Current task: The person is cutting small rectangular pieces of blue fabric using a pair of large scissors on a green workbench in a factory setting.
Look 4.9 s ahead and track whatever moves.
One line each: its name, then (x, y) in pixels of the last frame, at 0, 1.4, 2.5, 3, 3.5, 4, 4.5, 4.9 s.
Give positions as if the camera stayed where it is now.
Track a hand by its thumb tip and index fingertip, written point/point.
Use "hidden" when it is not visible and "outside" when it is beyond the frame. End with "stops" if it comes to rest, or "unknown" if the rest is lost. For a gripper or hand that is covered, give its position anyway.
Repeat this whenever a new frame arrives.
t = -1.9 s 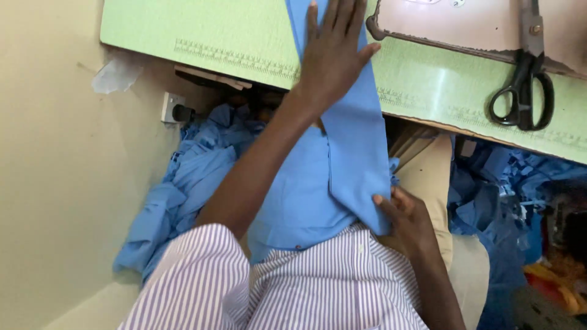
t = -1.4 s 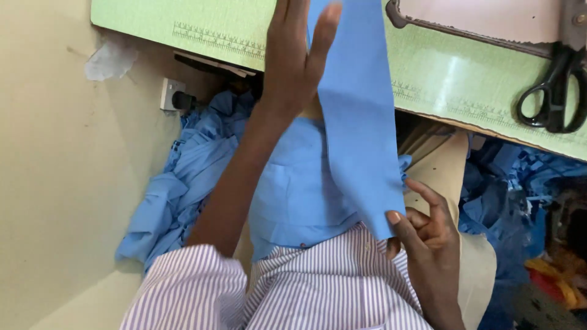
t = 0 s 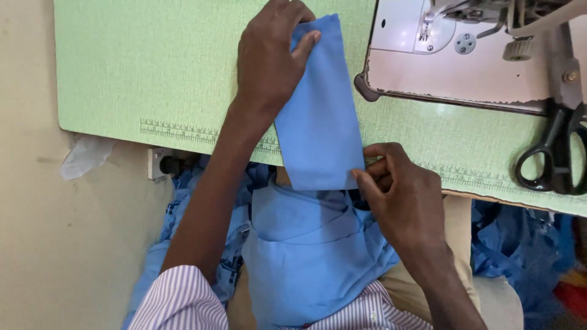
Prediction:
large black-handled scissors: (567, 101) (567, 101) (567, 101) (567, 101) (567, 101) (567, 101) (566, 112) (392, 266)
blue fabric strip: (319, 108) (352, 109) (307, 126) (304, 129) (308, 125) (324, 122) (397, 123) (387, 122)
right hand: (353, 175)/(367, 155) (377, 180)/(375, 155) (395, 148)/(373, 142) (393, 153)/(369, 153) (406, 151)/(369, 157) (420, 145)/(403, 149) (550, 166)/(574, 155) (397, 315)/outside

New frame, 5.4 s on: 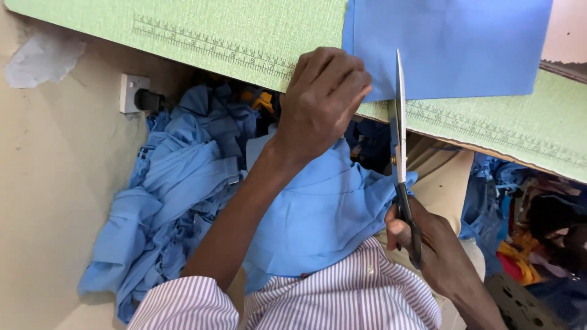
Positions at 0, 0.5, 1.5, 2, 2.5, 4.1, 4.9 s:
large black-handled scissors: (401, 170) (400, 160) (440, 167) (447, 223) (446, 173) outside outside
blue fabric strip: (448, 48) (445, 46) (460, 54) (371, 43) (327, 39) outside outside
left hand: (373, 81)/(365, 82) (365, 75)/(363, 85) (384, 182)/(382, 179) (355, 81)/(339, 3) outside outside (320, 19)/outside
right hand: (389, 218)/(383, 227) (394, 207)/(383, 223) (424, 229)/(417, 255) (433, 255)/(423, 279) (436, 219)/(424, 244) (546, 125)/(584, 117) outside

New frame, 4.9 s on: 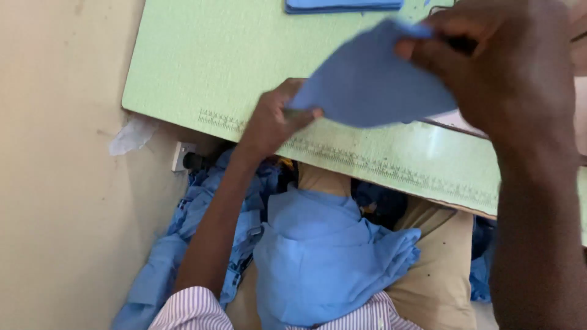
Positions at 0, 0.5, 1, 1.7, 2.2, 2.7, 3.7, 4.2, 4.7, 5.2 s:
blue fabric strip: (371, 81) outside hidden hidden hidden hidden hidden hidden hidden hidden
blue fabric strip: hidden hidden hidden (347, 268) (352, 190) (351, 181) (343, 116) (339, 116) (346, 125) (377, 117)
left hand: (321, 112)/(320, 86) outside (295, 81)/(298, 72) (313, 265)/(309, 257) unknown

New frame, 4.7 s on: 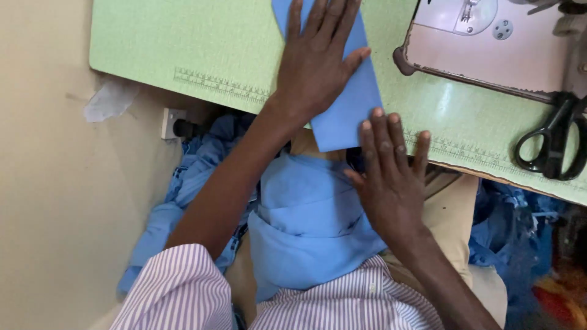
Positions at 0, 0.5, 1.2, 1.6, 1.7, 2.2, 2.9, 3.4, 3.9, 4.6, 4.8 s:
blue fabric strip: (341, 82) (377, 72) (349, 86) (329, 85) (327, 90) (331, 92) (341, 88) stops
left hand: (372, 48)/outside (342, 46)/(318, 2) (286, 90)/(287, 88) (264, 84)/(266, 86) (264, 86)/(264, 88) (268, 89)/(269, 90) (265, 86)/(267, 81) (263, 86)/(267, 83) (262, 87)/(266, 84) (262, 87)/(266, 84) (269, 88)/(268, 84)
right hand: (349, 169)/(364, 125) (415, 133)/(409, 116) (444, 129)/(415, 122) (428, 124)/(394, 120) (427, 124)/(393, 121) (435, 122)/(398, 123) (432, 124)/(398, 123) (434, 125)/(396, 124) (435, 124)/(397, 123) (437, 126)/(396, 124) (437, 128)/(398, 122)

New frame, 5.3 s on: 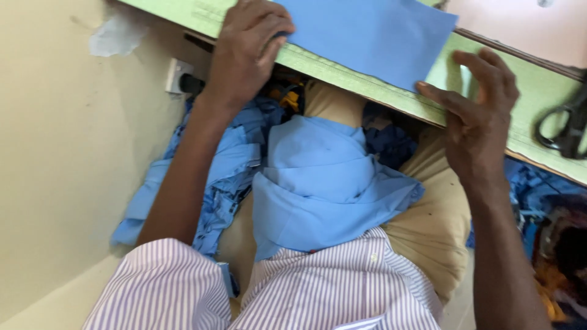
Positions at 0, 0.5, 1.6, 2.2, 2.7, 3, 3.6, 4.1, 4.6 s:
large black-handled scissors: (571, 119) (571, 119) (389, 195) (382, 145) (380, 100) (377, 96) (470, 182) (428, 154) (445, 126)
blue fabric strip: (367, 37) (377, 38) (432, 53) (424, 49) (427, 45) (438, 47) (377, 33) (354, 54) (394, 48)
left hand: (287, 32)/(290, 29) (303, 29)/(298, 31) (377, 73)/(372, 79) (372, 68)/(373, 75) (374, 72)/(373, 78) (374, 88)/(367, 92) (378, 74)/(362, 13) outside (419, 13)/outside
right hand: (457, 95)/(421, 83) (444, 85)/(422, 84) (385, 245)/(378, 259) (366, 195)/(372, 209) (369, 155)/(370, 175) (367, 150)/(377, 187) (444, 224)/(432, 245) (412, 208)/(422, 226) (416, 191)/(458, 190)

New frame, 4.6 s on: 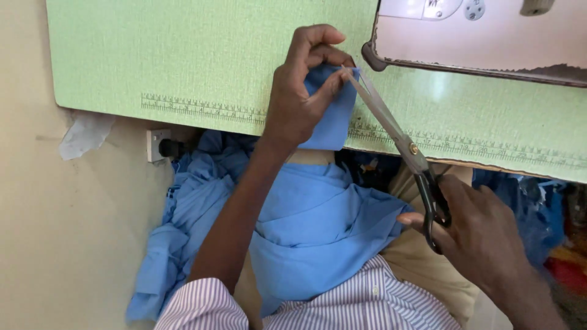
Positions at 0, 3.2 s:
large black-handled scissors: (415, 154) (564, 108)
left hand: (345, 72)/(338, 44) (291, 161)/(268, 119)
right hand: (404, 223)/(448, 212) (365, 238)/(367, 212)

